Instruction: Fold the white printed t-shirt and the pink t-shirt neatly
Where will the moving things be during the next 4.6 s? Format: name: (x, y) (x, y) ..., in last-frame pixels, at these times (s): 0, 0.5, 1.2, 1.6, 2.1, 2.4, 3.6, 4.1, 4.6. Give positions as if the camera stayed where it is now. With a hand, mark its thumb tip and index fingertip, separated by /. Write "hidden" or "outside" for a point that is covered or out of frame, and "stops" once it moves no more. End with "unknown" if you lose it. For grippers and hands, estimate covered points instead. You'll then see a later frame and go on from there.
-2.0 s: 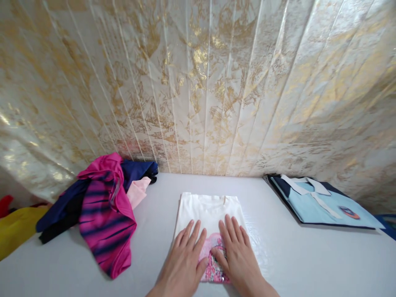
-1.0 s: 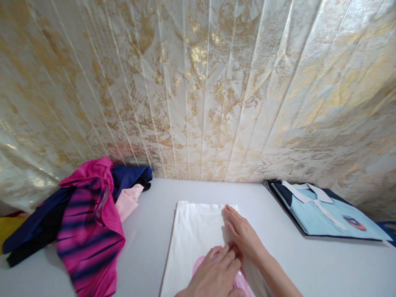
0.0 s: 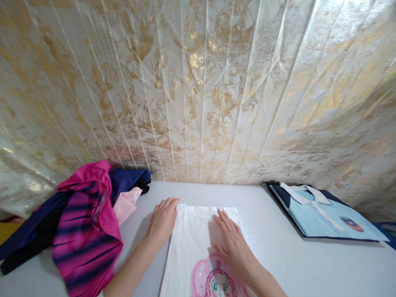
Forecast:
left hand: (174, 214)/(182, 204) (179, 210)/(180, 212) (181, 210)/(182, 214) (177, 212)/(184, 211) (194, 214)/(197, 218) (194, 222)/(198, 222) outside/(261, 278) (250, 284)/(250, 256) (248, 288)/(249, 257)
right hand: (219, 242)/(213, 217) (227, 229)/(219, 214) (232, 211)/(229, 213) (232, 210)/(228, 212) (225, 221)/(216, 215) (234, 215)/(228, 211) (263, 270)/(252, 252) (253, 259)/(249, 248) (254, 255)/(252, 258)

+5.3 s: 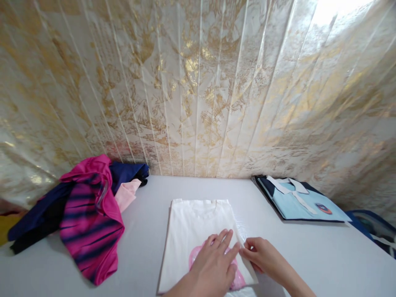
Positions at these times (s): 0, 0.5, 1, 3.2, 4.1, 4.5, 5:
white t-shirt with pink print: (205, 243) (207, 241) (207, 237) stops
left hand: (237, 264)/(242, 244) (228, 251)/(232, 230) (202, 245)/(204, 224) (185, 225)/(187, 208) (197, 239)/(195, 219) (196, 243)/(197, 223) (196, 255)/(203, 242)
right hand: (240, 247)/(251, 259) (244, 236)/(239, 228) (217, 248)/(221, 225) (209, 248)/(200, 230) (212, 231)/(212, 213) (208, 244)/(208, 221) (210, 242)/(208, 223)

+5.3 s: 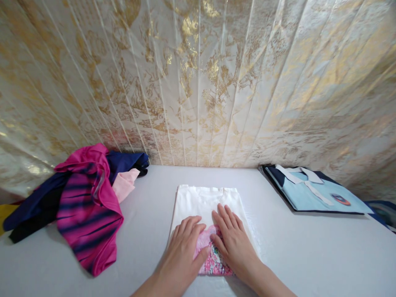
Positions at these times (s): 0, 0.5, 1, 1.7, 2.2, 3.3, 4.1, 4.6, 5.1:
white t-shirt with pink print: (210, 227) (210, 227) (209, 226) (203, 214) (207, 212) stops
left hand: (203, 245)/(207, 231) (199, 244)/(205, 227) (189, 237)/(204, 225) (195, 264)/(199, 228) (201, 262)/(205, 226) (207, 255)/(206, 221) (204, 247)/(202, 217) (206, 245)/(207, 215) (206, 255)/(210, 223)
right hand: (214, 233)/(212, 214) (214, 234)/(212, 214) (222, 233)/(219, 214) (221, 257)/(218, 223) (219, 257)/(220, 222) (213, 255)/(215, 219) stops

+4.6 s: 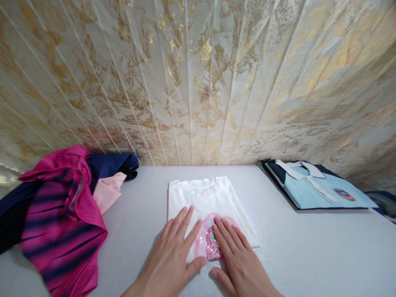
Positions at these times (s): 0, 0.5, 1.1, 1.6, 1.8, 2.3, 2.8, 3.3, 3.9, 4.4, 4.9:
left hand: (204, 257)/(204, 222) (204, 270)/(208, 231) (195, 267)/(201, 243) (193, 255)/(198, 234) (192, 258)/(194, 232) outside/(203, 262) (204, 294)/(202, 252) (203, 295)/(201, 250) (203, 295)/(199, 248) (201, 295)/(199, 251) outside/(209, 245)
right hand: (212, 266)/(214, 228) (213, 265)/(213, 227) (214, 265)/(212, 227) (212, 267)/(212, 228) (215, 268)/(212, 227) (205, 261)/(196, 245) (207, 268)/(195, 249) (206, 268)/(193, 239) (211, 252)/(199, 227) (214, 248)/(202, 224) (219, 231)/(210, 214)

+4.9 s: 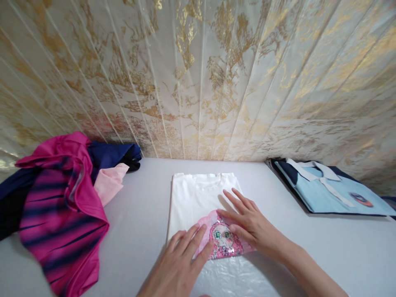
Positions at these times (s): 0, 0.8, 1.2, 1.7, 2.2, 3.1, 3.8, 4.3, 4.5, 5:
left hand: outside/(215, 245) outside/(213, 236) (214, 291)/(214, 233) (207, 258)/(214, 226) (211, 236)/(215, 214) (214, 244)/(214, 237) (210, 236)/(213, 238) (201, 234)/(211, 232) (196, 236)/(208, 232) (200, 234)/(206, 232)
right hand: (227, 231)/(216, 212) (239, 264)/(221, 234) (229, 280)/(212, 236) (234, 233)/(225, 228) (220, 222)/(220, 224) (224, 239)/(225, 233) (218, 232)/(221, 231) (211, 241)/(217, 230) (213, 231)/(216, 227) (211, 231)/(215, 226)

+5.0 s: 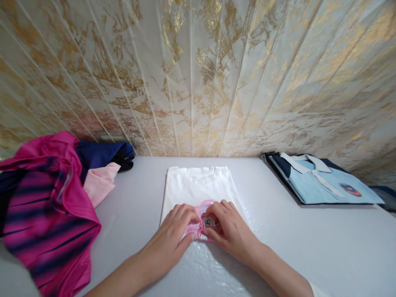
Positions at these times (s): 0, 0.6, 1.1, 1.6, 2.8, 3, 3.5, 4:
left hand: (193, 231)/(200, 229) (192, 232)/(195, 239) (191, 238)/(193, 242) (188, 235)/(197, 237) (178, 236)/(193, 230) (179, 235)/(194, 226) (179, 236)/(195, 226) (181, 236)/(199, 231)
right hand: (206, 227)/(208, 222) (203, 235)/(202, 238) (204, 232)/(200, 235) (202, 230)/(200, 232) (196, 227)/(197, 217) (197, 233)/(199, 217) (201, 231)/(198, 218) (205, 225)/(201, 211)

